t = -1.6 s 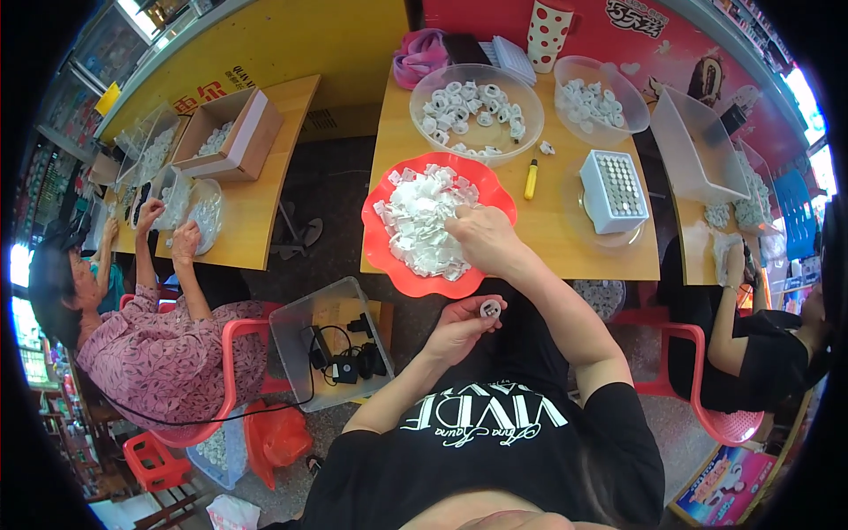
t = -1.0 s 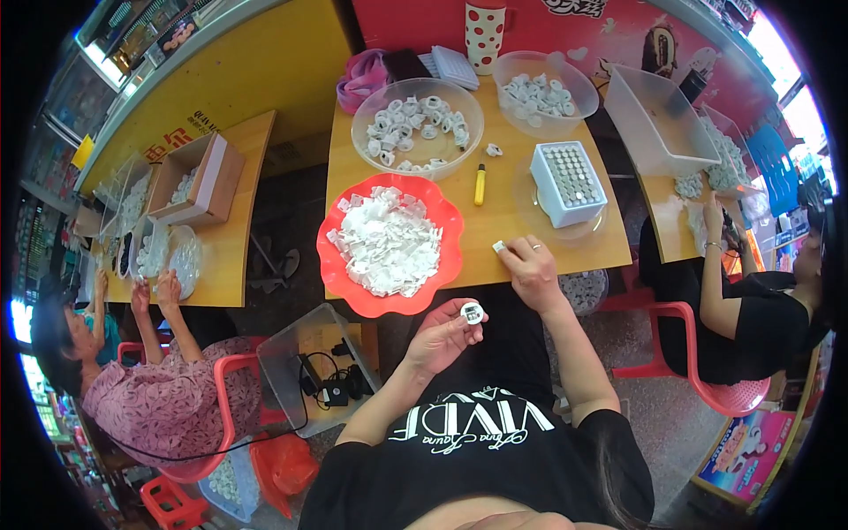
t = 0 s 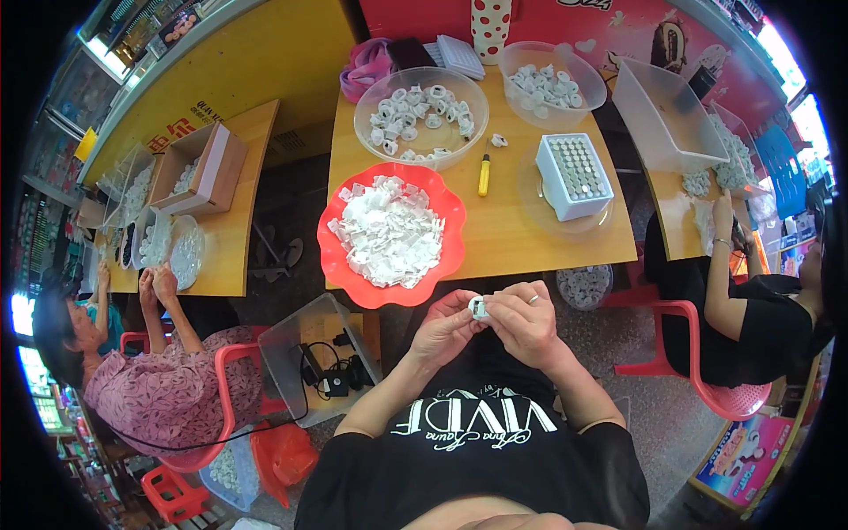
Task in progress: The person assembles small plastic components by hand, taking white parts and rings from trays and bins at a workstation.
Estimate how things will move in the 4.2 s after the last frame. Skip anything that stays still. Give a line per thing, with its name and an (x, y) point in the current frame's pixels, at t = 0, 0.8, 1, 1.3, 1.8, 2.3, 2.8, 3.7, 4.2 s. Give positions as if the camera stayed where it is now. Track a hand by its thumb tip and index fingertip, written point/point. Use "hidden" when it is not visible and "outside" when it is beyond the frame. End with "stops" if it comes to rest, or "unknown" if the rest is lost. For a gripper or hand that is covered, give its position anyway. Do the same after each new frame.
left hand: (466, 309)/(477, 297) (471, 315)/(481, 304) (471, 315)/(481, 304) (480, 314)/(489, 300) (486, 310)/(496, 293) (492, 310)/(494, 292) (490, 321)/(480, 315) (491, 316)/(481, 307) (488, 319)/(484, 303)
right hand: (493, 319)/(493, 307) (492, 321)/(482, 299) (490, 322)/(480, 298) (490, 315)/(492, 292) (500, 312)/(497, 302) (497, 311)/(497, 306) (500, 320)/(507, 317) (502, 313)/(505, 312) (504, 318)/(503, 311)

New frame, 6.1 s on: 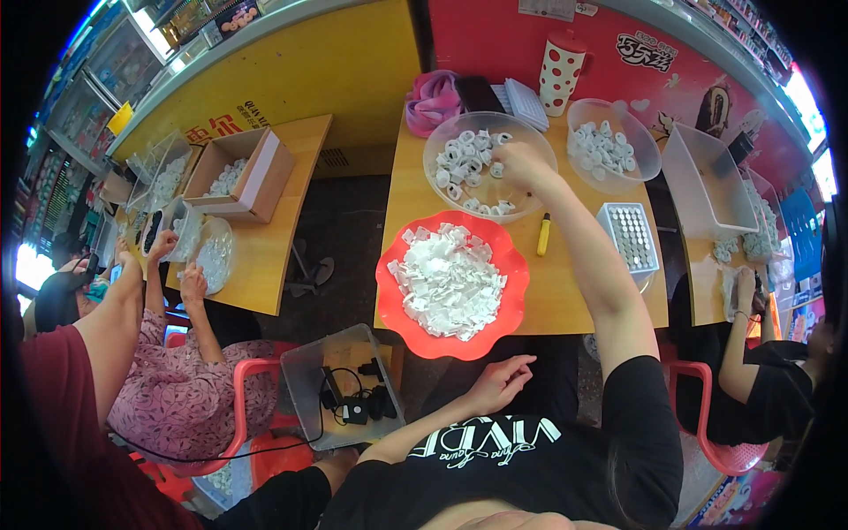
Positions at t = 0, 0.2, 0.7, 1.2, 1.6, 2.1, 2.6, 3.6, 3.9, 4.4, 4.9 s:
round white plastic housing: hidden hidden (555, 336) (555, 371) (539, 364) (543, 357) (542, 360) (538, 358) (541, 358) (540, 366) (534, 375)
left hand: (524, 377)/(534, 356) (525, 377)/(535, 357) (541, 376)/(533, 338) (555, 383)/(561, 356) (542, 375)/(547, 349) (528, 353)/(546, 340) (532, 364)/(542, 345) (529, 363)/(538, 345) (531, 363)/(542, 345) (531, 368)/(543, 352) (535, 378)/(540, 367)
right hand: (508, 167)/(501, 158) (500, 176)/(494, 170) (574, 329)/(548, 291) (569, 355)/(550, 328) (643, 274)/(645, 271) (635, 260)/(640, 258) (555, 366)/(557, 361) (645, 261)/(648, 255) (624, 297)/(628, 293) (551, 371)/(550, 365) (544, 380)/(544, 376)

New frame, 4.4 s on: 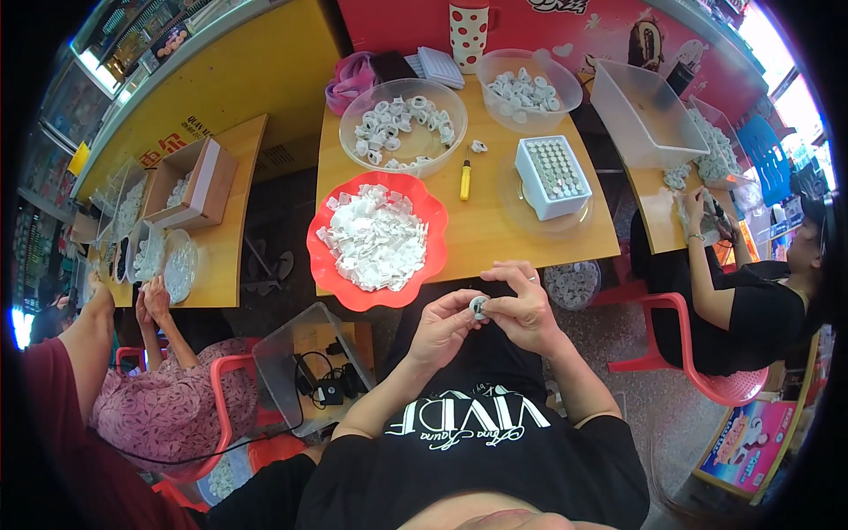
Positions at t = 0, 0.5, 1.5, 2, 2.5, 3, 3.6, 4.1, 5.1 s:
round white plastic housing: (480, 309) (477, 319) (469, 324) (465, 326) (470, 325) (473, 325) (459, 319) (448, 321) (463, 321)
left hand: (470, 311)/(480, 294) (478, 322)/(482, 311) (470, 319)/(469, 312) (467, 319)/(463, 315) (470, 322)/(476, 310) (478, 326)/(481, 310) (464, 319)/(465, 304) (445, 333)/(446, 310) (453, 316)/(465, 307)
right hand: (491, 312)/(486, 304) (488, 323)/(486, 319) (482, 329)/(486, 321) (475, 327)/(482, 321) (475, 324)/(483, 320) (478, 323)/(484, 321) (483, 308)/(481, 303) (411, 239)/(409, 235) (503, 290)/(501, 287)

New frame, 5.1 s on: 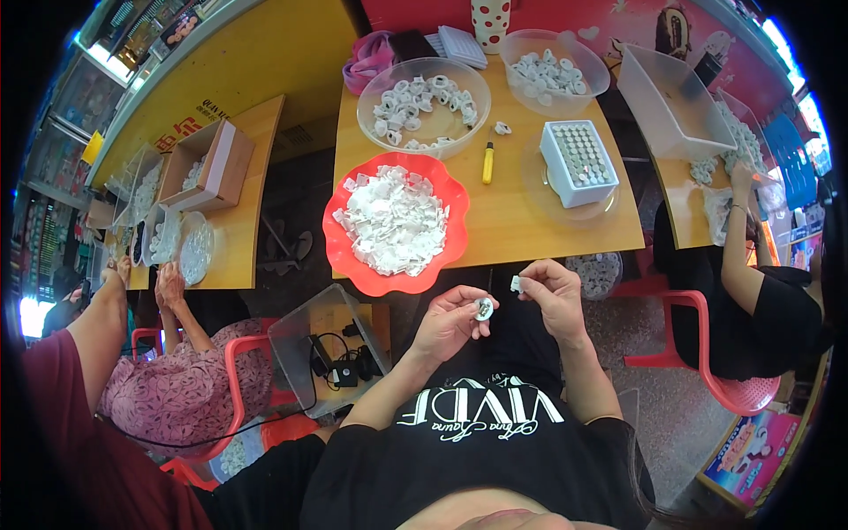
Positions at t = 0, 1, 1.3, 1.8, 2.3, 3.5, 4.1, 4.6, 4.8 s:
small white plastic cover: (517, 284) (490, 312) (494, 308) (483, 308) (482, 310) hidden hidden hidden hidden
right hand: (524, 279)/(522, 276) (496, 318)/(491, 305) (499, 313)/(491, 303) (492, 310)/(487, 305) (491, 307)/(486, 305) (489, 310)/(495, 296) (492, 308)/(495, 296) (491, 312)/(498, 305) (493, 313)/(500, 308)

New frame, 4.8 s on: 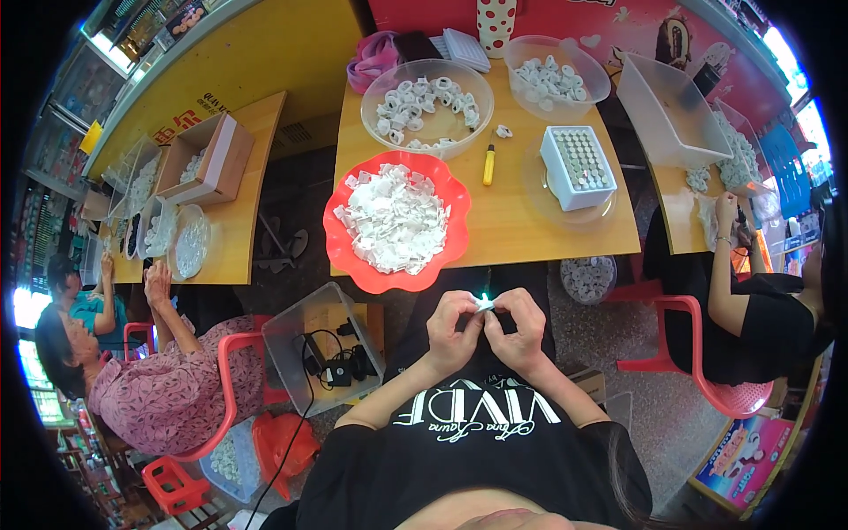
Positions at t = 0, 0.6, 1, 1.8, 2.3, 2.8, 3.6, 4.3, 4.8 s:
round white plastic housing: (484, 303) (483, 301) (486, 310) (542, 62) hidden hidden hidden hidden hidden
round white plastic housing: hidden hidden hidden hidden hidden (461, 149) (502, 300) (493, 288) (492, 292)
left hand: (483, 312)/(475, 307) (482, 310)/(476, 304) (483, 317)/(479, 311) (478, 311)/(476, 295) (478, 313)/(478, 300) (478, 314)/(479, 301) (505, 315)/(507, 288) (487, 302)/(495, 273) (479, 294)/(494, 276)
right hand: (491, 313)/(499, 308) (494, 311)/(500, 308) (495, 320)/(499, 320) (554, 82)/(556, 73) (426, 128)/(415, 123) (465, 142)/(460, 143) (519, 282)/(512, 281) (584, 182)/(589, 177) (550, 251)/(553, 248)

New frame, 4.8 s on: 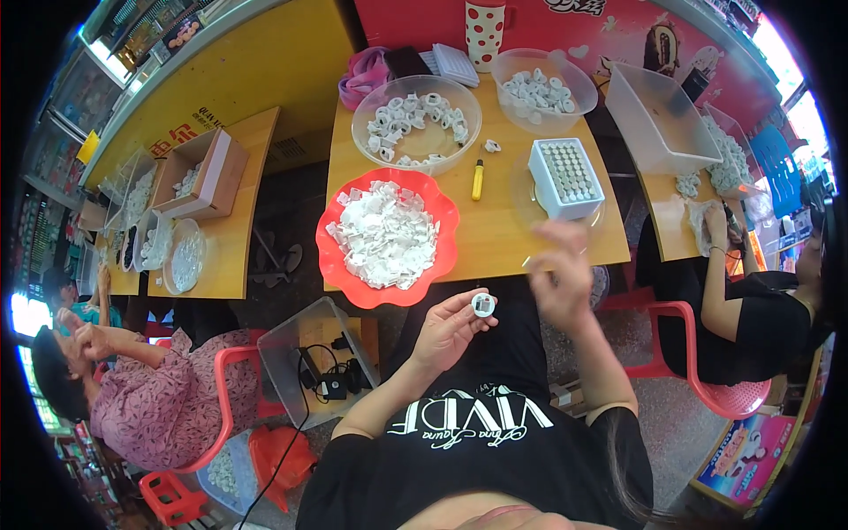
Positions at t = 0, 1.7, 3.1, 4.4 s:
round white plastic housing: (482, 305) (484, 310) (486, 326) (464, 321)
left hand: (469, 308)/(485, 290) (471, 312)/(486, 296) (476, 325)/(492, 317) (448, 319)/(463, 309)
right hand: (538, 264)/(542, 261) (564, 196)/(568, 193) (490, 329)/(491, 324) (432, 239)/(431, 240)

